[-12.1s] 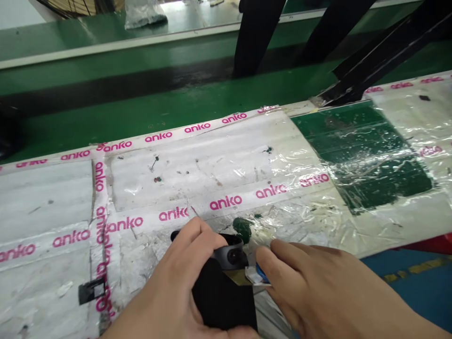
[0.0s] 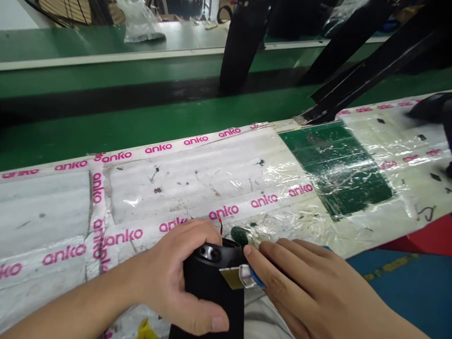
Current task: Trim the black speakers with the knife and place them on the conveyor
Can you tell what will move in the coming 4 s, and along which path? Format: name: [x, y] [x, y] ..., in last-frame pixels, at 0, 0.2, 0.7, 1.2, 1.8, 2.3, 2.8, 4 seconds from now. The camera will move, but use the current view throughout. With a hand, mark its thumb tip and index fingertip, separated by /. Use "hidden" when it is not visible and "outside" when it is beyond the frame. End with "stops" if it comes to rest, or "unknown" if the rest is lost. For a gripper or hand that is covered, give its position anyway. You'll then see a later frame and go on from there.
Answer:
blue utility knife: [256, 277] [257, 279] [258, 278] [258, 272] [310, 275] [261, 271] [260, 272] [285, 301]
black speaker: [213, 294] [213, 293] [213, 292] [215, 293] [216, 321] [217, 319] [219, 307] [226, 319]
left hand: outside/[217, 262] outside/[219, 261] outside/[218, 260] [244, 331]/[217, 268] [243, 322]/[206, 277] [250, 321]/[219, 272] [254, 327]/[214, 272] [248, 320]/[229, 233]
right hand: [283, 274]/[243, 255] [284, 277]/[244, 257] [278, 273]/[245, 254] [289, 283]/[256, 272] [316, 281]/[301, 295] [276, 273]/[258, 277] [285, 280]/[265, 288] [249, 332]/[248, 271]

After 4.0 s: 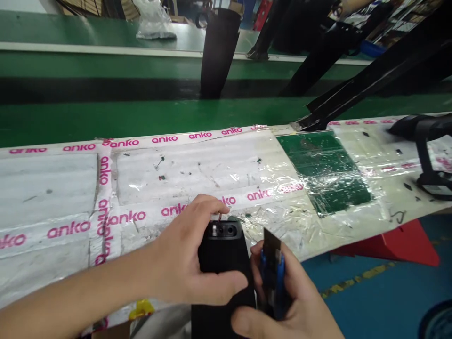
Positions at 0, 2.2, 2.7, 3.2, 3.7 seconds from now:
blue utility knife: [273, 273] [254, 263] [252, 255] [264, 247] [279, 255]
black speaker: [222, 281] [217, 272] [215, 272] [221, 277] [220, 278]
left hand: [241, 284]/[228, 212] [251, 291]/[208, 242] [238, 290]/[221, 245] [238, 274]/[219, 246] [245, 283]/[221, 241]
right hand: [240, 297]/[242, 251] [273, 277]/[244, 248] [280, 268]/[251, 254] [271, 249]/[276, 259] [284, 254]/[268, 251]

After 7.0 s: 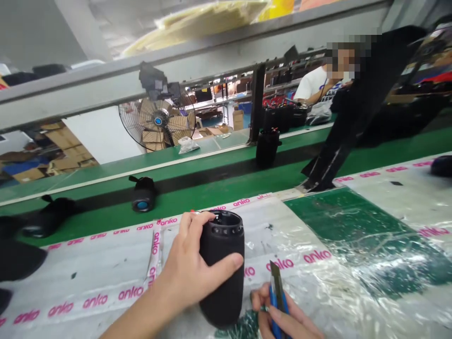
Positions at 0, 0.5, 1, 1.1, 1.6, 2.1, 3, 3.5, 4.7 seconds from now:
blue utility knife: hidden hidden outside outside [289, 335] outside outside [293, 338] [292, 332]
black speaker: [222, 268] [240, 318] outside outside [248, 329] [249, 327] [249, 326] [250, 327] outside
left hand: [229, 251]/[216, 220] [244, 295]/[227, 260] outside/[259, 288] outside/[260, 296] outside/[259, 301] outside/[260, 292] outside/[260, 295] outside/[255, 305] [261, 335]/[255, 302]

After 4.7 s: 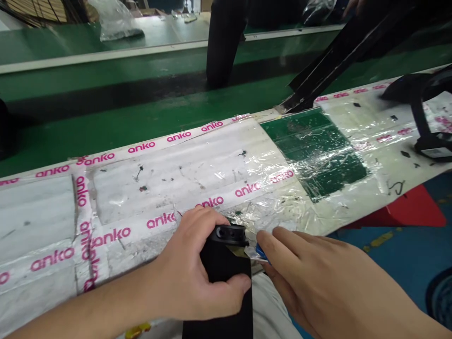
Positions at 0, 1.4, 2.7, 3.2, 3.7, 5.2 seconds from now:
blue utility knife: [261, 252] hidden [257, 243] [279, 271] hidden [240, 265]
black speaker: [222, 284] [224, 293] [228, 288] [232, 309] [214, 301] [196, 280]
left hand: [233, 270]/[228, 242] [248, 308]/[231, 247] [249, 304]/[233, 258] outside/[243, 274] [221, 332]/[215, 255] [214, 286]/[218, 244]

